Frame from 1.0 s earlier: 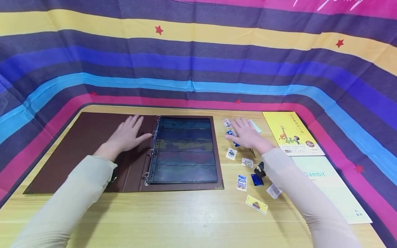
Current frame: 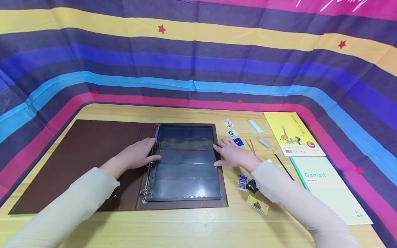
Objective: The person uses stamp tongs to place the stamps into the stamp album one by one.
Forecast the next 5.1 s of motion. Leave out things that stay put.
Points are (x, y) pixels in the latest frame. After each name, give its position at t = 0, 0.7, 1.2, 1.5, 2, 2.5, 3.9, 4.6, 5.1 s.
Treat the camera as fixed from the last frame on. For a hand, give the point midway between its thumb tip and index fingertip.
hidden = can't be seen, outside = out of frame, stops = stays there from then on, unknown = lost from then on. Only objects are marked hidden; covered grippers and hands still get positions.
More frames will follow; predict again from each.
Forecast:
brown ring-binder stamp album: (133, 164) (131, 179) stops
metal stamp tongs: (251, 147) (251, 147) (251, 147) (251, 147) (251, 147) (250, 144) (255, 174) (254, 174) (236, 138)
blue and white patterned rectangular stamp: (243, 183) (243, 183) (243, 183) (243, 183) (243, 183) (243, 183) (243, 183) (246, 183) (224, 144)
left hand: (156, 148) (157, 162) (160, 161) (161, 161) (164, 138) (168, 139) stops
right hand: (213, 156) (219, 171) (222, 169) (224, 165) (251, 147) (252, 149) (256, 179) (256, 177) (239, 140)

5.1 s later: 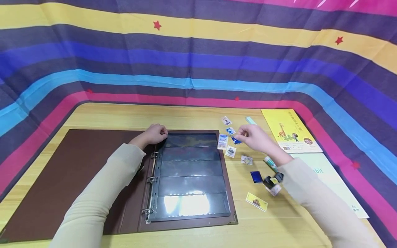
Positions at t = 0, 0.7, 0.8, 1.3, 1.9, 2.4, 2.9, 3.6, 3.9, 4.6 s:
metal stamp tongs: (234, 136) (190, 121) (187, 122) (185, 131) (183, 133) (195, 124) (236, 138) (241, 149) (242, 149) (214, 125)
blue and white patterned rectangular stamp: (223, 142) (180, 126) (178, 127) (176, 137) (175, 140) stops
white stamp with dark picture: (231, 152) (231, 152) (231, 152) (231, 152) (231, 152) (231, 152) (231, 152) (231, 153) (233, 154) (204, 130)
right hand: (237, 138) (190, 123) (188, 123) (184, 132) (183, 133) (194, 125) (234, 139) (243, 151) (243, 150) (216, 126)

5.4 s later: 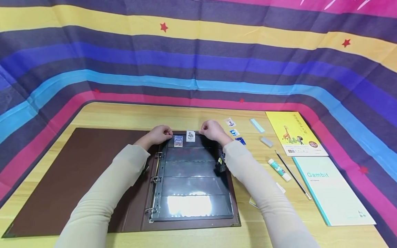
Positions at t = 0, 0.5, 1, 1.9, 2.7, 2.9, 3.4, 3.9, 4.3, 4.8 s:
metal stamp tongs: (200, 131) (199, 132) (200, 134) (201, 134) (207, 128) (218, 126) (246, 135) (248, 137) (246, 134) (223, 123)
dark blue stamp with white specks: (241, 141) (241, 141) (241, 141) (241, 141) (241, 141) (241, 141) (241, 141) (241, 142) (239, 141) (215, 129)
right hand: (200, 133) (199, 133) (200, 135) (201, 134) (207, 129) (218, 126) (248, 136) (249, 138) (249, 136) (226, 124)

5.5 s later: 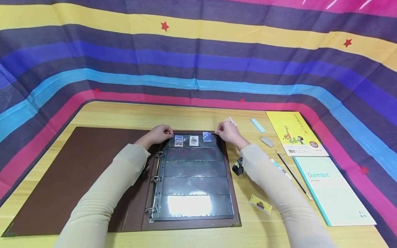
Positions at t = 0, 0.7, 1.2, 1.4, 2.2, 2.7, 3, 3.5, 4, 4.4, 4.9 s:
metal stamp tongs: (215, 132) (217, 134) (215, 133) (215, 133) (218, 132) (233, 133) (246, 143) (260, 157) (250, 155) (254, 161) (253, 156)
white stamp with pale drawing: (251, 162) (251, 162) (251, 162) (251, 162) (251, 162) (251, 162) (251, 162) (251, 162) (243, 160) (243, 161) (242, 156)
left hand: (170, 135) (170, 136) (170, 136) (170, 136) (170, 136) (172, 143) (171, 150) stops
right hand: (217, 132) (217, 134) (217, 133) (216, 134) (219, 132) (234, 134) (246, 144) (262, 159) (250, 158) (254, 163) (256, 158)

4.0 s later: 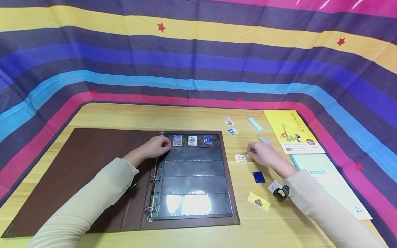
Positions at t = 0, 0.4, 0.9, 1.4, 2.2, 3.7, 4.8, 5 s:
metal stamp tongs: (247, 154) (252, 160) (250, 154) (248, 154) (211, 132) (191, 138) (266, 171) (266, 171)
white stamp with pale drawing: (241, 158) (241, 159) (239, 155) (238, 158) (201, 137) (176, 154) stops
right hand: (248, 156) (252, 161) (254, 156) (251, 157) (213, 133) (190, 141) (270, 174) (271, 174)

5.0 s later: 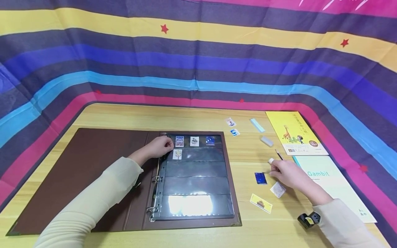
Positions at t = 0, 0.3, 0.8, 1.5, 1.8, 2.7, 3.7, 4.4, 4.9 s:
metal stamp tongs: (268, 172) (264, 162) (216, 134) (199, 142) (199, 146) (202, 145) (260, 189) (258, 177) (269, 190)
glossy navy blue stamp: (261, 178) (255, 169) (208, 140) (191, 147) (191, 154) stops
long yellow stamp: (261, 203) (261, 203) (261, 203) (261, 203) (261, 203) (261, 203) (261, 203) (255, 188) (256, 188)
right hand: (273, 175) (268, 164) (219, 135) (200, 143) (200, 147) (202, 147) (263, 193) (260, 181) (275, 192)

